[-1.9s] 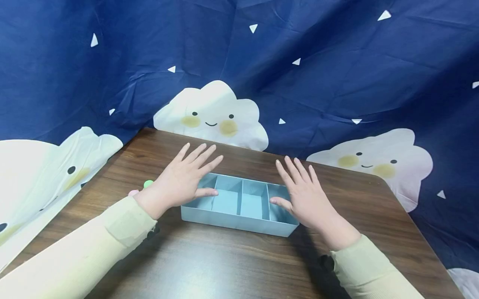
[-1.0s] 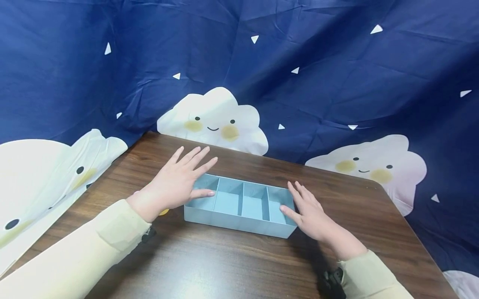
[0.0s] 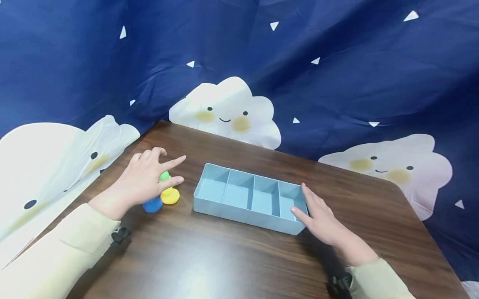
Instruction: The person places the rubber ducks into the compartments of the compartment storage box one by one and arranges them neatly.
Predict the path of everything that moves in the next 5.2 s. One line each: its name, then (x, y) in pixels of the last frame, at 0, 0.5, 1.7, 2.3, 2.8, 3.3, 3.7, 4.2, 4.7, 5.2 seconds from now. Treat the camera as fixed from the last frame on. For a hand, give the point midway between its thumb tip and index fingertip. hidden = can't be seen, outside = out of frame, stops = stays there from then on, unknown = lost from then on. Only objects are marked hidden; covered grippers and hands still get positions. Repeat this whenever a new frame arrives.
pink rubber duck: (148, 186) (148, 186) (149, 187) (147, 186) (147, 178) (174, 170) (197, 169) (209, 175) (212, 184) (211, 187)
left hand: (190, 167) (164, 169) (157, 182) (156, 180) (157, 173) (182, 164) (206, 163) (218, 171) (221, 178) (221, 182)

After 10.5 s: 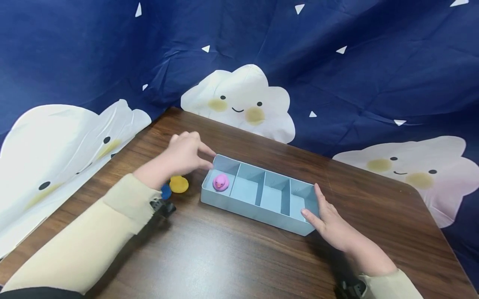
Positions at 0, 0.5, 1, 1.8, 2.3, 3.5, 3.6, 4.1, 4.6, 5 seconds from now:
green rubber duck: (173, 166) (173, 166) (175, 168) (177, 165) (185, 162) (229, 174) (234, 177) (245, 180) (250, 184) (249, 190)
left hand: (219, 163) (182, 158) (182, 162) (184, 161) (192, 158) (236, 171) (241, 173) (253, 176) (257, 180) (256, 185)

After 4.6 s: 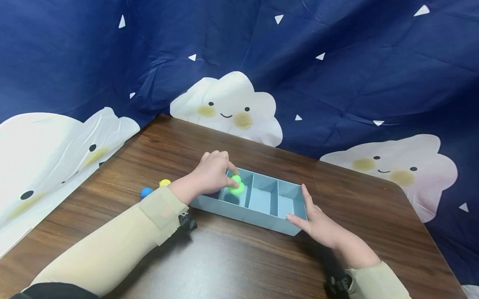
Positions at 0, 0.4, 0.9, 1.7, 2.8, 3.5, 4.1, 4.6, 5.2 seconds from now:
green rubber duck: (237, 185) (235, 191) stops
left hand: (244, 182) (244, 187) (244, 189) (242, 194) (240, 193) (239, 191) (239, 191) (238, 181) (184, 165)

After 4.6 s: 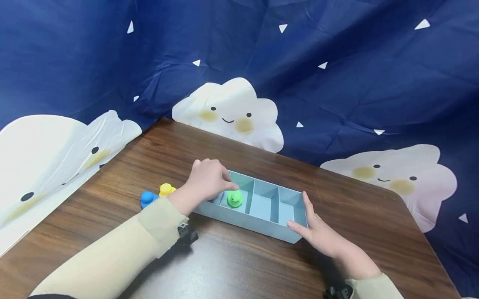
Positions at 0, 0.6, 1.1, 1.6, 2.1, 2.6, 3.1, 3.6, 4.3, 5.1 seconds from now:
blue rubber duck: (148, 199) (148, 199) (148, 199) (150, 201) (153, 206) (160, 206) (171, 194) (185, 189) (207, 187) (233, 191)
left hand: (239, 186) (186, 169) (161, 187) (155, 196) (158, 201) (165, 200) (175, 190) (189, 185) (212, 184) (238, 188)

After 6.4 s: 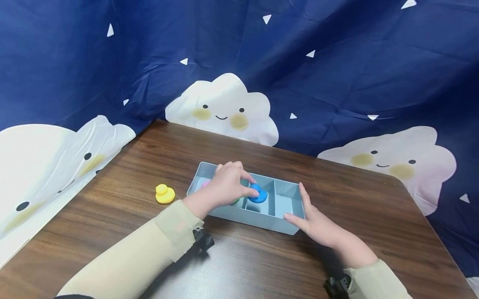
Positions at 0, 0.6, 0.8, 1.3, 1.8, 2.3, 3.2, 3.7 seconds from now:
blue rubber duck: (257, 194) (258, 200) stops
left hand: (264, 190) (265, 197) (266, 198) (266, 197) (264, 203) (266, 198) stops

